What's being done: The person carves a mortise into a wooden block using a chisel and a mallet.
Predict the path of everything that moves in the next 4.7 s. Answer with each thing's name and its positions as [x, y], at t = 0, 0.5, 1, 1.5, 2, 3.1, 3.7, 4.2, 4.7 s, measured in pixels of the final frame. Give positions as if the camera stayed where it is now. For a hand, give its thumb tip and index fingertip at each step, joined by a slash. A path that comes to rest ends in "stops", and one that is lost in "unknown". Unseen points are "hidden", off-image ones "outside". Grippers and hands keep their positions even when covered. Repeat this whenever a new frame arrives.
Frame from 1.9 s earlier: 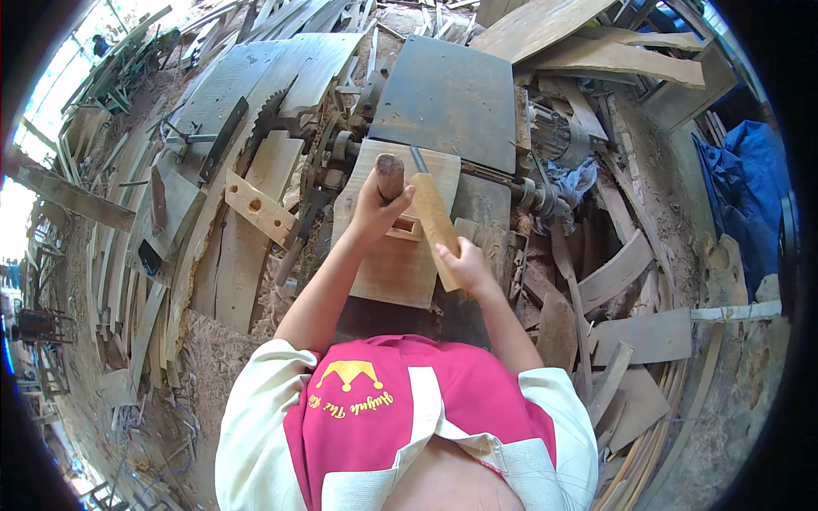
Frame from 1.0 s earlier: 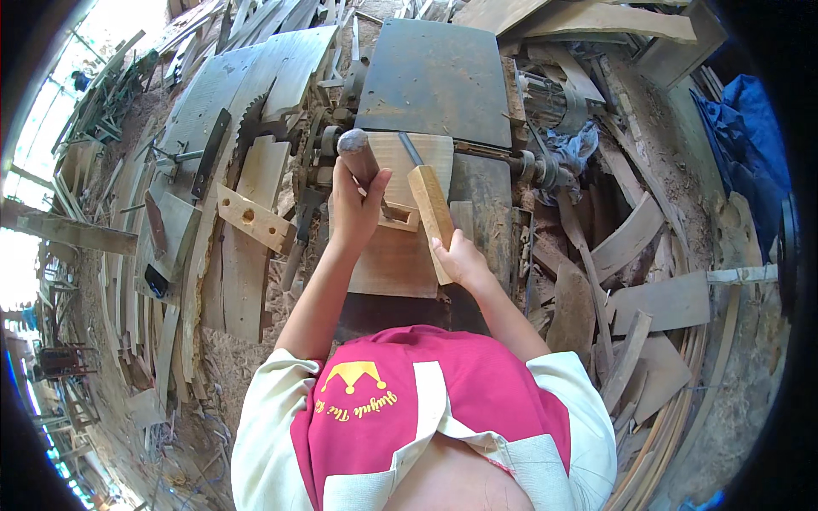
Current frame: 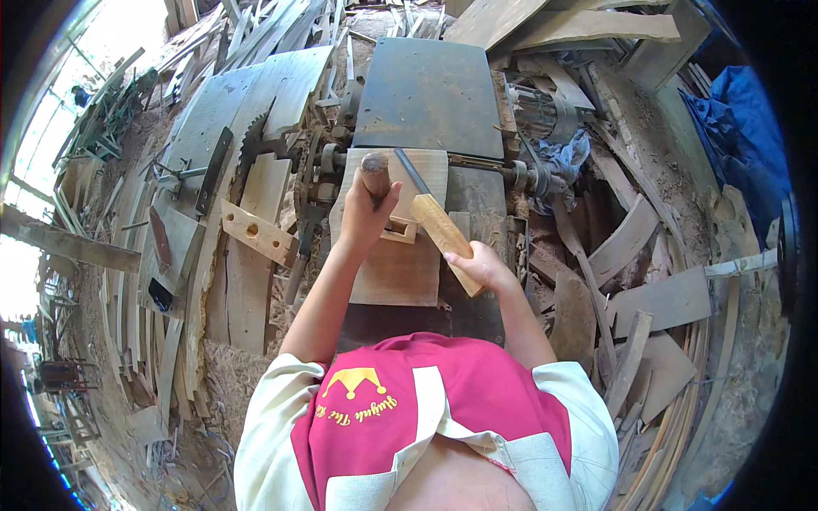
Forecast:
wooden-handled chisel: [376, 183] [384, 199] [387, 200] [390, 196] [388, 200] [399, 208] [372, 212] [337, 205] [364, 187]
rectangular wooden mallet: [445, 240] [449, 195] [532, 164] [468, 171] [462, 198] [475, 200] [427, 230] stops
left hand: [400, 187]/[383, 179] [407, 196]/[385, 190] [404, 201]/[386, 188] [407, 201]/[389, 187] [405, 202]/[388, 191] [414, 213]/[399, 196] [393, 210]/[382, 199] [330, 189]/[325, 189] [377, 180]/[366, 171]
right hand: [450, 256]/[465, 255] [494, 240]/[501, 215] [518, 252]/[518, 207] [490, 249]/[501, 211] [499, 252]/[508, 218] [498, 257]/[496, 224] [427, 243]/[443, 241] [424, 250]/[445, 246] [424, 251]/[445, 247]

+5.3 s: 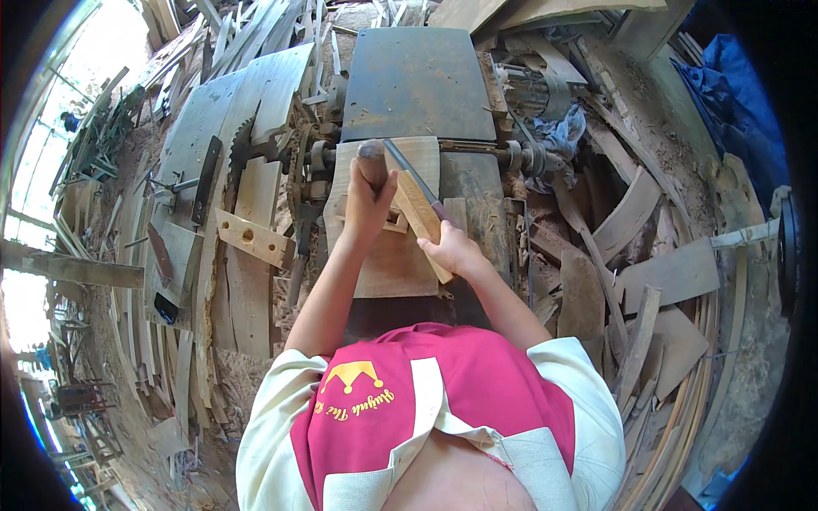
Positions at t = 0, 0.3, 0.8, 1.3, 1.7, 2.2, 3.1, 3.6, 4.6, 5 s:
wooden-handled chisel: [374, 172] [373, 173] [360, 174] [392, 176] [408, 179] [397, 186] [375, 187] [321, 195] [352, 172] [380, 174]
rectangular wooden mallet: [421, 221] [444, 186] [548, 129] [572, 143] [595, 152] [426, 178] [443, 209] [421, 230] stops
left hand: [394, 173]/[373, 164] [392, 174]/[370, 169] [383, 174]/[362, 172] [409, 185]/[386, 173] [416, 185]/[396, 171] [413, 190]/[393, 175] [394, 187]/[374, 173] [321, 179]/[311, 181] [374, 168]/[354, 167] [402, 175]/[378, 172]
right hand: [424, 240]/[446, 229] [457, 218]/[465, 204] [516, 214]/[529, 173] [533, 226]/[525, 164] [578, 210]/[553, 179] [454, 226]/[477, 192] [443, 227]/[451, 221] [422, 249]/[444, 236] stops

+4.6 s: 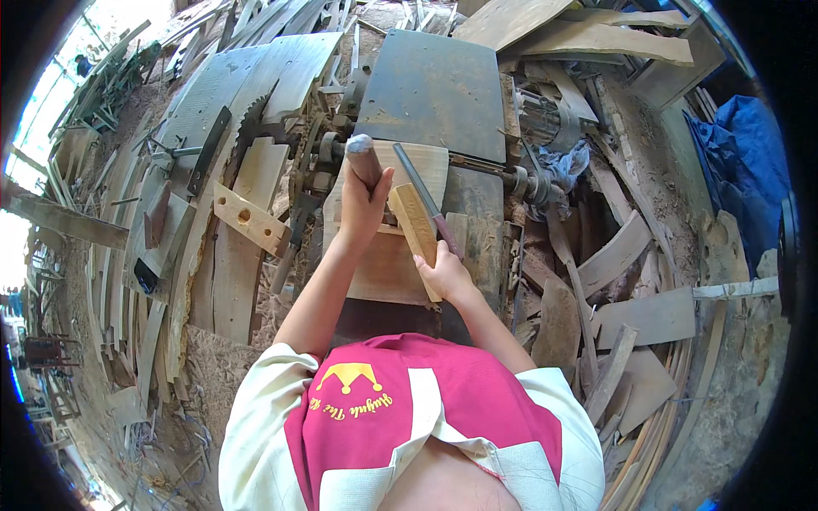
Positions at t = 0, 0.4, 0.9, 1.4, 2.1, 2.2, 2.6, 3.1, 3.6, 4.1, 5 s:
wooden-handled chisel: [367, 170] [396, 177] [402, 175] [434, 187] [410, 177] [405, 180] [359, 167] [385, 181] [426, 196] [437, 207] [422, 204]
rectangular wooden mallet: [417, 236] [421, 240] [505, 161] [583, 144] [618, 163] [456, 192] [494, 219] [486, 248] hidden hidden hidden
left hand: [391, 170]/[370, 165] [417, 183]/[393, 175] [420, 183]/[395, 167] [438, 197]/[422, 176] [421, 186]/[398, 167] [421, 185]/[396, 167] [381, 169]/[355, 163] [401, 188]/[375, 167] [401, 232]/[394, 185] [392, 242]/[371, 214] [393, 245]/[376, 218]
right hand: [416, 259]/[441, 245] [418, 258]/[441, 247] [498, 189]/[504, 180] [560, 195]/[554, 175] [581, 213]/[559, 179] [480, 221]/[491, 198] [493, 231]/[509, 231] [473, 250]/[500, 243] [441, 165]/[448, 161] [471, 175]/[475, 178] [461, 165]/[444, 179]

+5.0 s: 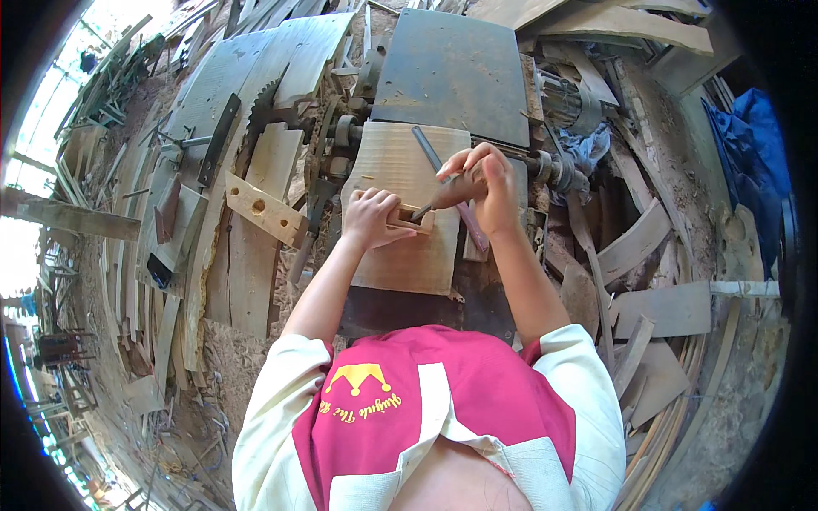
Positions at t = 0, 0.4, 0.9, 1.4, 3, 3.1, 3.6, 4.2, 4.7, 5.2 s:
wooden-handled chisel: [447, 195] [451, 204] [427, 194] [434, 191] [439, 171] [440, 171] [450, 180] [454, 191] [459, 178] [457, 183]
rectangular wooden mallet: hidden hidden [513, 236] [513, 236] [506, 238] [505, 238] [612, 192] [548, 195] [688, 197] [552, 202]
small wooden block with mortise: [397, 216] [399, 215] [399, 215] [400, 211] [382, 210] stops
left hand: [413, 233]/[396, 205] [411, 232]/[395, 205] [411, 231]/[395, 203] [410, 229]/[396, 202] [464, 179]/[446, 179] [464, 178]/[446, 178] [473, 184]/[462, 180] [476, 191]/[465, 184] [473, 190]/[471, 175] [476, 192]/[465, 184]
right hand: [489, 155]/[470, 168] [477, 160]/[466, 183] [419, 152]/[419, 177] [441, 145]/[433, 171] [490, 252]/[524, 233] [497, 262]/[524, 249] [581, 239]/[578, 220] [558, 248]/[568, 229] [644, 240]/[628, 203] [546, 230]/[555, 225]

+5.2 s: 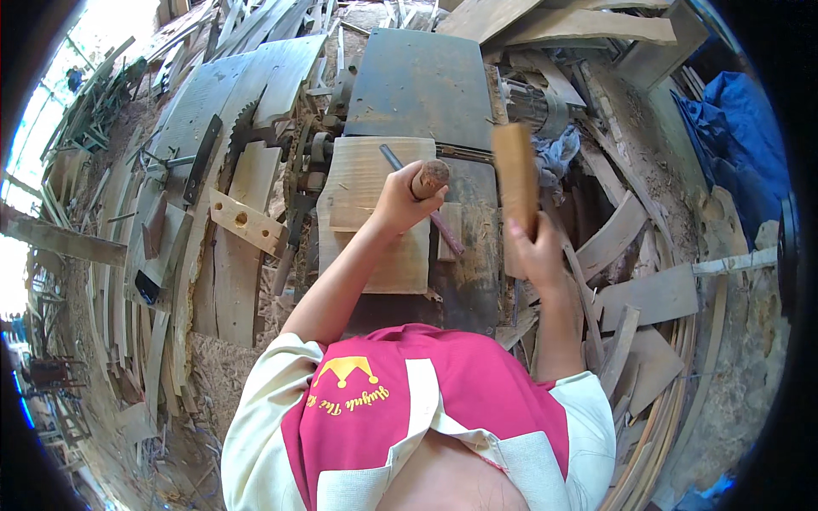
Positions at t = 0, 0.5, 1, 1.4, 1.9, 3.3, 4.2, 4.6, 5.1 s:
wooden-handled chisel: [426, 184] [422, 186] [424, 187] [430, 192] [420, 198] [438, 209] [412, 189] [420, 185] [413, 190]
rectangular wooden mallet: [518, 194] [478, 233] [463, 236] stops
small wooden block with mortise: [357, 215] [357, 215] [357, 215] [357, 215] [372, 220] [372, 224] [371, 224] [372, 224] [352, 212]
left hand: [445, 192]/[434, 185] [442, 191]/[428, 187] [445, 195]/[433, 185] [447, 201]/[437, 189] [379, 207]/[367, 194] [346, 201]/[342, 189] [354, 202]/[341, 185] [352, 202]/[340, 186] [418, 216]/[425, 189]
right hand: [514, 221]/[524, 217] [473, 247]/[486, 249] [467, 242]/[472, 247] [490, 203]/[491, 177] [416, 171]/[423, 175] [495, 198]/[496, 201] [402, 180]/[404, 191] [423, 170]/[413, 180] [421, 170]/[391, 153]

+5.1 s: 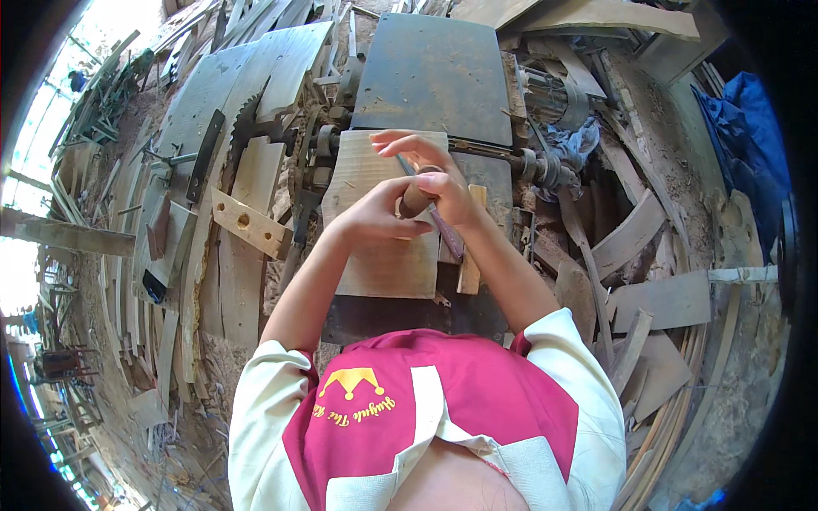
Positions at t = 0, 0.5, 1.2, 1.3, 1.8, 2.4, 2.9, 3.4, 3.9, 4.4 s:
wooden-handled chisel: [417, 198] [403, 184] [414, 190] [422, 189] [414, 193] [422, 191] [415, 192] [421, 190] [413, 189] [410, 198]
rectangular wooden mallet: [472, 253] [473, 249] [533, 183] [534, 177] [481, 212] [617, 202] [489, 208] [517, 239] [500, 273] [500, 273]
small wooden block with mortise: [371, 220] [371, 220] [371, 220] [371, 220] [371, 220] [371, 220] [371, 220] [371, 220] [371, 220] [355, 236]
left hand: [424, 223]/[432, 192] [428, 202]/[413, 199] [434, 204]/[421, 204] [437, 207]/[430, 199] [435, 207]/[431, 197] [446, 206]/[431, 203] [437, 204]/[421, 204] [442, 204]/[428, 202] [432, 206]/[426, 197] [414, 234]/[413, 201]
right hand: [424, 180]/[390, 160] [446, 212]/[475, 188] [549, 236]/[535, 199] [553, 255]/[547, 216] [510, 270]/[523, 233] [602, 262]/[583, 215] [518, 247]/[518, 230] [510, 252]/[526, 253] [439, 203]/[459, 145] [397, 173]/[403, 180]

